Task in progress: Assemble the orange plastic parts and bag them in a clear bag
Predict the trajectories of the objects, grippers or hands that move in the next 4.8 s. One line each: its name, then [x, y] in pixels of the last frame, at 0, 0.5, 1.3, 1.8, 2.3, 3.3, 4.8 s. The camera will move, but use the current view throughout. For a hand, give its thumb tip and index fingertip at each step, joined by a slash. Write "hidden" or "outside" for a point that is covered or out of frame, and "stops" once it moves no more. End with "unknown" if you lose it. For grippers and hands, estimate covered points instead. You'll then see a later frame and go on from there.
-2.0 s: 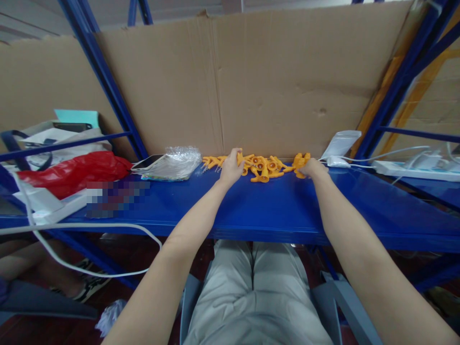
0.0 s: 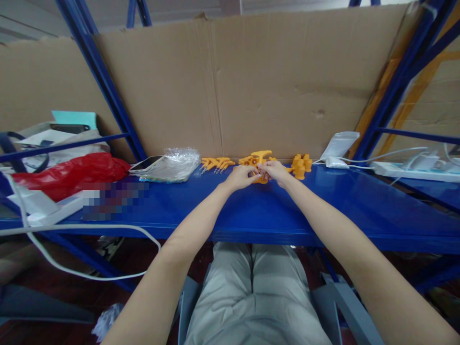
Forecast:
orange T-handle with metal screw: [262, 155] [262, 155] [211, 161] [209, 161] stops
orange T-handle with metal screw: hidden hidden hidden hidden hidden [238, 164] [250, 152]
left hand: [260, 176]/[258, 177] [256, 174]/[257, 177] [218, 167]/[220, 169] [216, 171]/[219, 173] [216, 168]/[218, 171] [239, 169]/[241, 170] [253, 163]/[250, 161]
right hand: [257, 164]/[262, 171] [257, 164]/[260, 170] [255, 169]/[257, 171] [254, 169]/[256, 173] [253, 170]/[256, 175] [255, 173]/[255, 178] [253, 152]/[249, 171]

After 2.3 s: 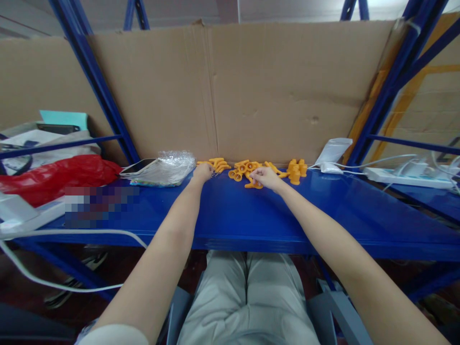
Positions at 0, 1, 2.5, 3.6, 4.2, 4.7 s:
orange T-handle with metal screw: hidden [234, 169] [246, 157] [235, 159] [239, 165] [238, 170]
orange plastic corkscrew body: hidden [240, 171] [244, 167] [254, 165] stops
left hand: [211, 173]/[213, 176] [234, 173]/[236, 174] [248, 168]/[245, 166] [235, 165]/[240, 158] [240, 168]/[244, 161] [241, 175]/[241, 168]
right hand: [248, 175]/[252, 180] [250, 178]/[251, 184] [248, 157]/[244, 176] [255, 168]/[253, 162] [261, 166]/[257, 164] [260, 168]/[256, 170]

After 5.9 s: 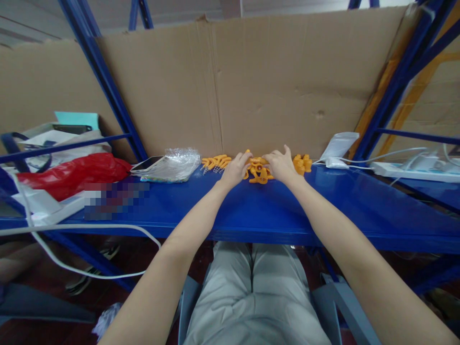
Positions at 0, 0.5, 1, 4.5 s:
orange T-handle with metal screw: [247, 157] [246, 163] [246, 167] [240, 158]
orange plastic corkscrew body: [262, 161] [261, 163] [262, 164] [307, 169]
left hand: [247, 164]/[252, 158] [249, 168]/[250, 160] [254, 170]/[250, 163] [244, 162]/[243, 154]
right hand: [265, 162]/[261, 161] [265, 164]/[260, 164] [269, 161]/[263, 160] [317, 146]/[312, 145]

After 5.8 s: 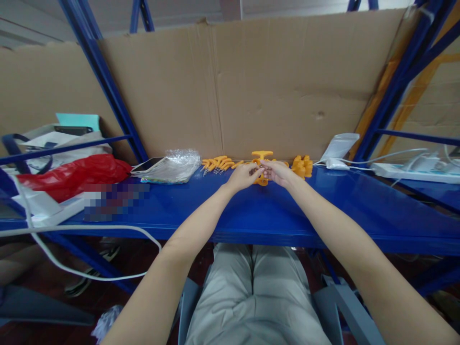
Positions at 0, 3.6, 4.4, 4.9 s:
right hand: [258, 161]/[261, 164] [254, 174]/[253, 168] [255, 164]/[256, 158] [261, 166]/[261, 158]

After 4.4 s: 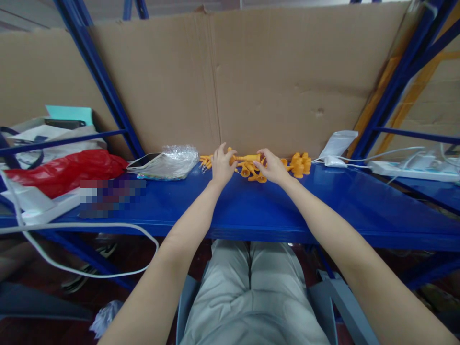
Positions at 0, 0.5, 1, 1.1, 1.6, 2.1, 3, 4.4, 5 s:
orange T-handle with metal screw: [231, 155] [236, 157] [236, 158] [236, 158] [237, 161] [244, 155] stops
orange plastic corkscrew body: [252, 158] [257, 158] [258, 157] [256, 157] [258, 159] [261, 165] stops
left hand: [235, 160]/[237, 153] [238, 164]/[241, 153] [238, 164]/[239, 154] [237, 162]/[239, 153] [240, 166]/[240, 156] [240, 164]/[246, 155] [243, 163]/[250, 155] stops
right hand: [254, 160]/[255, 154] [259, 163]/[259, 155] [258, 160]/[260, 154] [259, 155]/[261, 155] [260, 158]/[262, 157] [256, 169]/[257, 166] [258, 166]/[258, 164] [264, 162]/[259, 163] [261, 169]/[258, 164]

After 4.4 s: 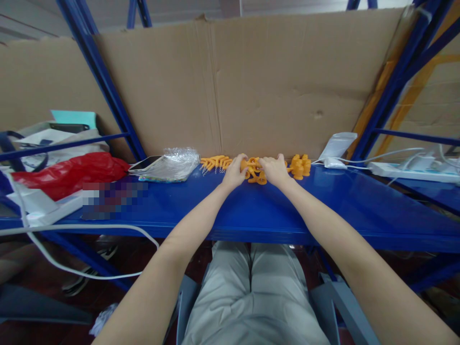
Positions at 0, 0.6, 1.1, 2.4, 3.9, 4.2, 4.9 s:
orange plastic corkscrew body: [259, 165] [259, 167] [259, 166] [260, 166] [309, 173] stops
left hand: [245, 168]/[249, 160] [243, 169]/[250, 161] [249, 171]/[246, 163] [246, 172]/[246, 164] [242, 171]/[241, 164] [242, 170]/[240, 164] [242, 167]/[247, 159]
right hand: [264, 164]/[259, 165] [261, 171]/[259, 166] [264, 164]/[259, 165] [267, 164]/[261, 161] [307, 168]/[310, 164] [307, 167]/[310, 164] [256, 165]/[257, 172]

